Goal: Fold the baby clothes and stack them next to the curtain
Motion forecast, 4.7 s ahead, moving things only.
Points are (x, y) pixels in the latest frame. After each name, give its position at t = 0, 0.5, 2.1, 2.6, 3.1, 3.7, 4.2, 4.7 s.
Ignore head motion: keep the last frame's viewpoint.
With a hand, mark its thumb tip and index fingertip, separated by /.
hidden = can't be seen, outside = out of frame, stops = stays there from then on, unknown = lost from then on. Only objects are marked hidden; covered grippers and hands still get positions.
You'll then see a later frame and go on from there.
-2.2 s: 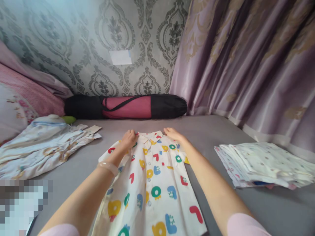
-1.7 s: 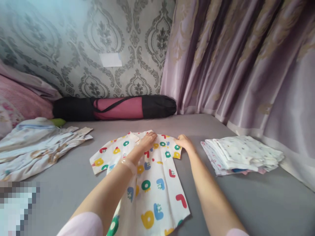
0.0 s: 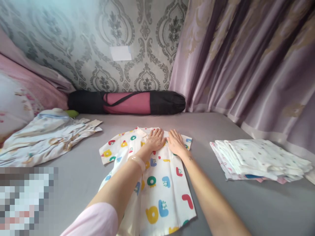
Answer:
left hand: (165, 139)/(164, 132) (150, 132)/(150, 127) (104, 139)/(108, 137) (112, 137)/(114, 133) (124, 147)/(125, 137) (100, 187)/(94, 194) (101, 199)/(89, 212) (92, 203)/(98, 180)
right hand: (170, 138)/(169, 132) (168, 140)/(169, 134) (129, 138)/(133, 131) (145, 126)/(150, 121) (152, 130)/(156, 125) (187, 186)/(192, 194) (184, 188)/(187, 191) (187, 193)/(181, 187)

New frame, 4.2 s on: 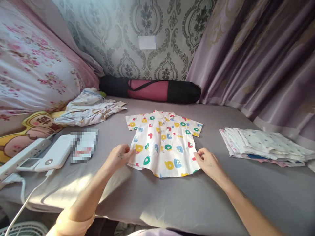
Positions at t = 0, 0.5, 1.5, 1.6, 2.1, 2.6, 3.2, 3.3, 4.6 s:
left hand: (135, 150)/(128, 156) (130, 151)/(130, 140) (137, 128)/(135, 124) (136, 128)/(136, 123) (148, 128)/(148, 125) (153, 147)/(155, 135) (140, 174)/(149, 165) (143, 166)/(149, 164) (162, 177)/(172, 163)
right hand: (194, 154)/(197, 157) (197, 158)/(192, 155) (192, 135)/(191, 136) (192, 135)/(190, 136) (180, 131)/(179, 127) (173, 150)/(170, 138) (180, 206)/(166, 185) (181, 204)/(168, 194) (195, 208)/(180, 188)

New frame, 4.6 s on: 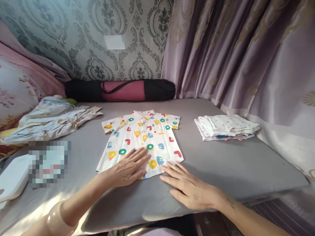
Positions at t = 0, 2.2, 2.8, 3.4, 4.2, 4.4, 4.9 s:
right hand: (173, 193)/(160, 179) (163, 160)/(152, 149) (169, 135)/(164, 130) (157, 128)/(155, 124) (151, 119)/(154, 114) stops

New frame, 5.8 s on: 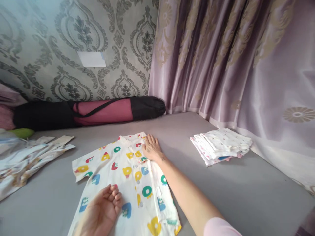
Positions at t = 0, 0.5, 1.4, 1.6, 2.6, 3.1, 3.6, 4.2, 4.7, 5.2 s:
white baby shirt with colorful letter print: (127, 178) (127, 180) (128, 180) (128, 180) (124, 194) (124, 183) (127, 188) (133, 188) (136, 184) (140, 186)
left hand: (113, 188)/(112, 188) (113, 187)/(112, 188) (114, 188)/(112, 188) (114, 187)/(112, 188) (116, 189)/(113, 190) (75, 166)/(63, 176) (82, 152)/(81, 154) (117, 180)/(113, 172) unknown
right hand: (143, 144)/(146, 137) (134, 148)/(134, 140) (134, 145)/(134, 139) (142, 143)/(146, 136) outside/(152, 207) outside (137, 160)/(133, 157) (136, 143)/(132, 148) (130, 143)/(126, 139) (134, 144)/(134, 136)

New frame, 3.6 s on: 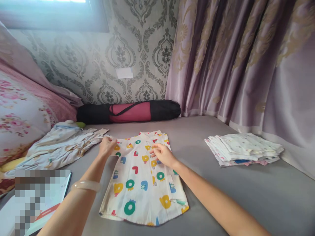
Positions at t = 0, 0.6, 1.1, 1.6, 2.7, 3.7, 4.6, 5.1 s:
white baby shirt with colorful letter print: (145, 172) (150, 172) (152, 171) (155, 171) (151, 168) (153, 171) (155, 174) (154, 171)
left hand: (115, 140)/(114, 141) (139, 160)/(136, 156) unknown
right hand: (154, 150)/(151, 147) (153, 138)/(150, 142) (148, 138)/(145, 134) (152, 140)/(152, 133) (136, 135)/(134, 134) (140, 144)/(141, 139) (165, 182)/(163, 165) (161, 196)/(157, 175)

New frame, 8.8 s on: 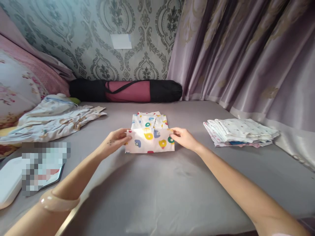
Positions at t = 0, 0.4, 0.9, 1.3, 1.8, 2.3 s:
left hand: (132, 138)/(133, 132) (134, 139)/(135, 134) (131, 149)/(126, 152) (133, 145)/(126, 154) (134, 148)/(126, 156) (132, 154)/(124, 160)
right hand: (170, 136)/(167, 133) (171, 137)/(166, 134) (171, 145)/(174, 149) (171, 144)/(172, 148) (170, 146)/(174, 152) (170, 150)/(175, 156)

